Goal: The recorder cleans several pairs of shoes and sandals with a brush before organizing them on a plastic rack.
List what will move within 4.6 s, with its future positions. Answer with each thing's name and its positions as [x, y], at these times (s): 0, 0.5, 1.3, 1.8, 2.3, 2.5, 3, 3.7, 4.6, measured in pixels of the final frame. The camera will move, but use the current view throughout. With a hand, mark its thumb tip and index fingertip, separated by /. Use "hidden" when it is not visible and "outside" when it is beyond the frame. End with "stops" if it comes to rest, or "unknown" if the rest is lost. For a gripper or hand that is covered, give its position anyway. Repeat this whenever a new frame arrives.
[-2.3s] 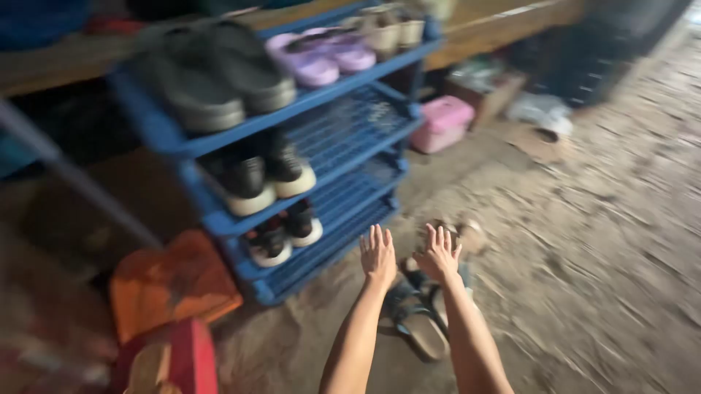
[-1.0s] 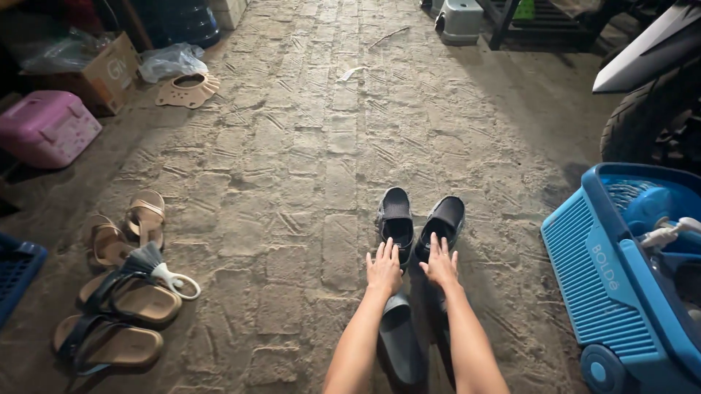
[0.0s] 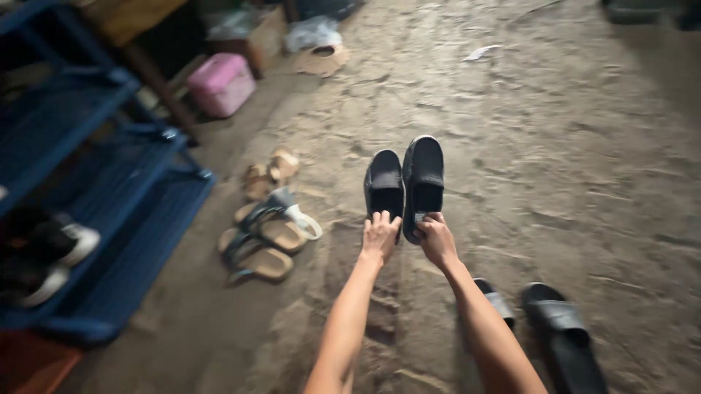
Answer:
black slip-on shoe with grey sole: [384, 192] [248, 223] [258, 225] [226, 220] [187, 250] [236, 243] [227, 257] [246, 262] [191, 223]
black slip-on shoe with grey sole: [424, 186] [285, 214] [296, 218] [270, 206] [338, 186] [302, 207] [294, 222] [285, 261] [249, 187]
left hand: [392, 230]/[398, 221] [282, 262]/[274, 259] [256, 233]/[271, 231] [217, 222]/[223, 211] [192, 244]/[198, 230] [218, 244]/[218, 230] [226, 263]/[237, 249] [224, 268]/[247, 251] [190, 256]/[202, 241]
right hand: [415, 233]/[416, 228] [298, 255]/[293, 241] [300, 207]/[302, 208] [288, 195]/[277, 191] [337, 183]/[330, 177] [341, 202]/[334, 190] [314, 223]/[290, 225] [280, 249]/[294, 245] [274, 226]/[281, 199]

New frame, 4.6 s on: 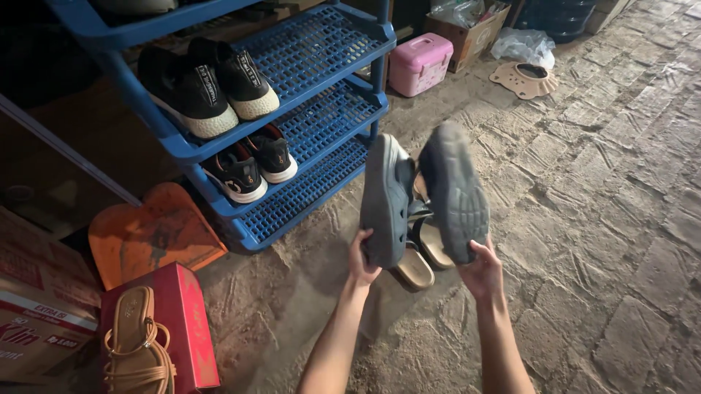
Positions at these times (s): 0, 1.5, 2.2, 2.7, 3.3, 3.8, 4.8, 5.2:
black slip-on shoe with grey sole: [387, 201] [384, 244] [392, 239] [384, 234] [377, 230] [396, 215] [383, 204] [389, 131]
black slip-on shoe with grey sole: [455, 194] [456, 231] [432, 234] [425, 241] [478, 238] [441, 231] [427, 197] [438, 127]
left hand: [369, 230]/[380, 220] [377, 238]/[379, 238] [405, 258]/[370, 221] [375, 240]/[378, 235] [357, 212]/[367, 217] [386, 222]/[372, 221] [402, 211]/[400, 217] [410, 133]/[411, 139]
right hand: [469, 245]/[474, 219] [480, 236]/[486, 235] [446, 234]/[442, 223] [448, 241]/[434, 242] [497, 232]/[487, 239] [451, 229]/[457, 231] [418, 220]/[422, 216] [419, 152]/[430, 146]

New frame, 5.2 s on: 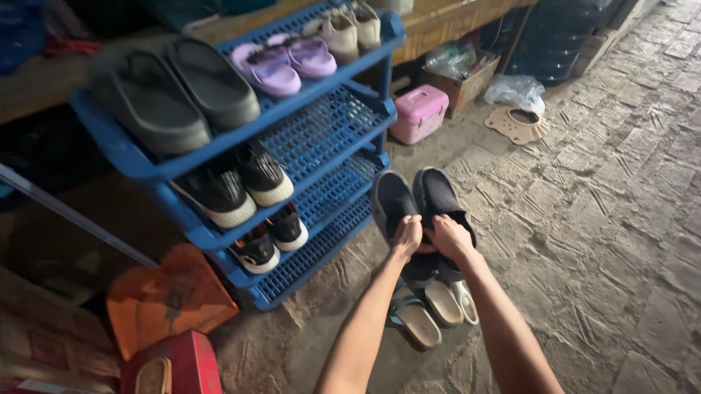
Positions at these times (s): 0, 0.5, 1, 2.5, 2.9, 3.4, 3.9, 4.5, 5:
black slip-on shoe with grey sole: [395, 213] [348, 143] [320, 132] [312, 125] [320, 124] [319, 134] stops
black slip-on shoe with grey sole: [441, 211] [385, 120] [355, 104] [346, 106] [349, 105] [355, 119] stops
left hand: [415, 215]/[416, 217] [372, 144]/[376, 154] [347, 151]/[328, 135] [344, 154]/[326, 140] [346, 156]/[329, 137] [342, 131]/[335, 103] [465, 188]/[456, 168] [633, 356]/[630, 318] outside
right hand: [425, 231]/[435, 224] [387, 157]/[390, 153] [348, 133]/[349, 125] [350, 127]/[357, 109] [351, 132]/[358, 100] [413, 167]/[427, 133] [532, 214]/[563, 182] outside outside

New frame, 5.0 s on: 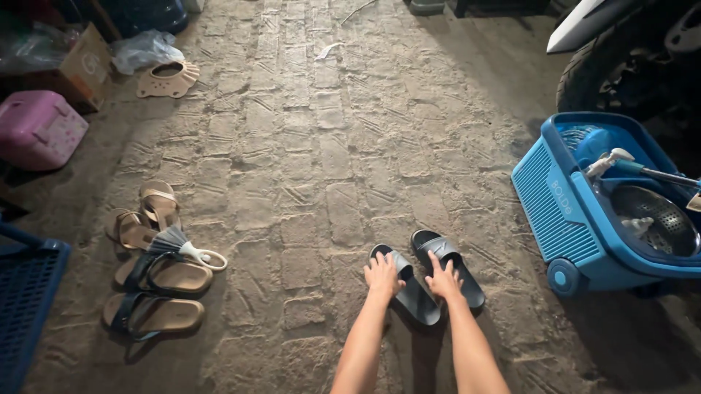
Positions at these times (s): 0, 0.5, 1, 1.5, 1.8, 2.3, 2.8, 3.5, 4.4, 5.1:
black slide with grey strap: [407, 287] [405, 286] [293, 231] [127, 263] [104, 272] [128, 284] [114, 299] [122, 288] stops
black slide with grey strap: [450, 268] [448, 266] [347, 218] [248, 210] [200, 222] [204, 222] [201, 213] [162, 247] [156, 231] [160, 247]
left hand: [405, 284]/[387, 249] [397, 287]/[380, 254] [286, 244]/[280, 210] [133, 289]/[113, 252] [119, 296]/[87, 266] [146, 309]/[116, 289] [142, 318]/[105, 303] [99, 294]/[106, 285] [100, 289]/[127, 283] [90, 302]/[103, 297]
right hand: [424, 278]/[431, 249] [428, 260]/[429, 251] [361, 197]/[364, 205] [252, 214]/[250, 213] [212, 211]/[205, 216] [216, 213]/[209, 220] [220, 205]/[210, 212] [171, 228]/[167, 238] [166, 204]/[165, 215] [170, 228]/[171, 229]

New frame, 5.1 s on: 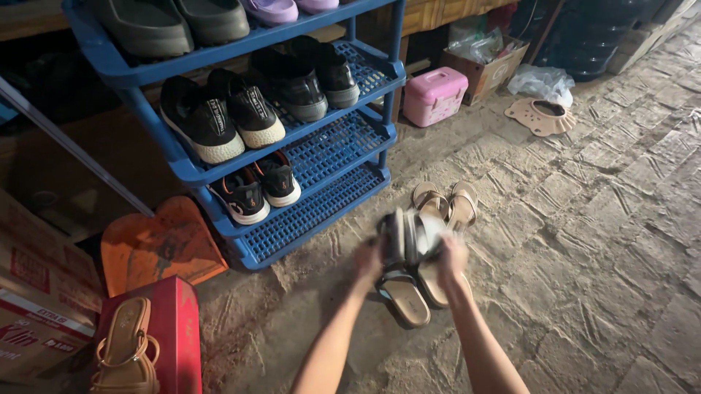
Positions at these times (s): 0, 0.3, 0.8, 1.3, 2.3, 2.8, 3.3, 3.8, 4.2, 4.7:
black slide with grey strap: [392, 239] [384, 234] [398, 235] [398, 231] [391, 236] [386, 232] [387, 265] [396, 260] [401, 205] [359, 157]
black slide with grey strap: [425, 236] [455, 228] [434, 228] [424, 221] [431, 245] [430, 252] [424, 254] [435, 256] [443, 196] [394, 144]
left hand: [374, 232]/[376, 233] [372, 231]/[377, 231] [385, 227]/[380, 230] [381, 220]/[386, 229] [378, 222]/[392, 235] [381, 230]/[389, 235] [395, 246]/[395, 240] [405, 259]/[411, 242] [412, 222]/[415, 193] [380, 168]/[371, 140]
right hand: [446, 233]/[444, 234] [475, 240]/[471, 235] [463, 225]/[450, 225] [453, 217]/[442, 233] [449, 225]/[438, 229] [425, 250]/[432, 239] [410, 264]/[418, 249] [414, 250]/[420, 250] [420, 198]/[428, 196] [374, 149]/[381, 147]

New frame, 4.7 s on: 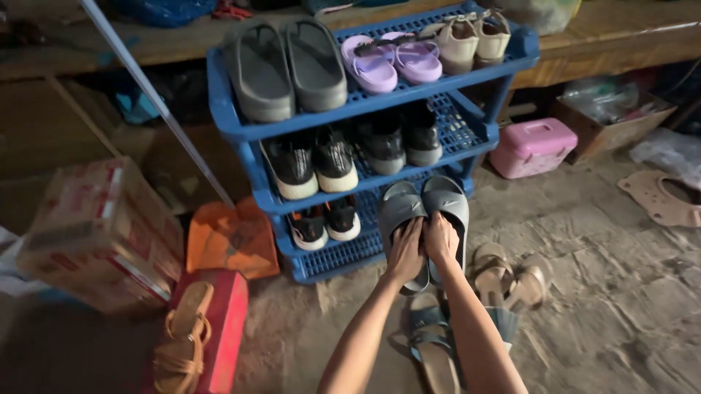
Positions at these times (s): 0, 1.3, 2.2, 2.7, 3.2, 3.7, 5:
black slide with grey strap: [403, 230] [387, 200] [384, 198] [378, 198] stops
black slide with grey strap: [446, 222] [421, 193] [423, 191] [414, 189] stops
pair of beige flip-flops: [510, 279] [510, 279] [510, 279] [510, 279] [510, 279] [506, 247] [460, 291]
grey brush with white loop handle: [503, 332] [503, 332] [503, 332] [503, 332] [503, 332] [503, 332] [526, 306]
left hand: [423, 246]/[421, 215] [415, 221]/[399, 196] [415, 218]/[401, 191] [477, 271]/[472, 271] [480, 285]/[471, 295] [457, 266]/[451, 257] [442, 291]/[443, 277]
right hand: [424, 221]/[432, 219] [416, 214]/[431, 194] [419, 213]/[444, 187] [494, 284]/[512, 269] [499, 281]/[523, 269] [510, 252]/[514, 244] [521, 315]/[533, 306]

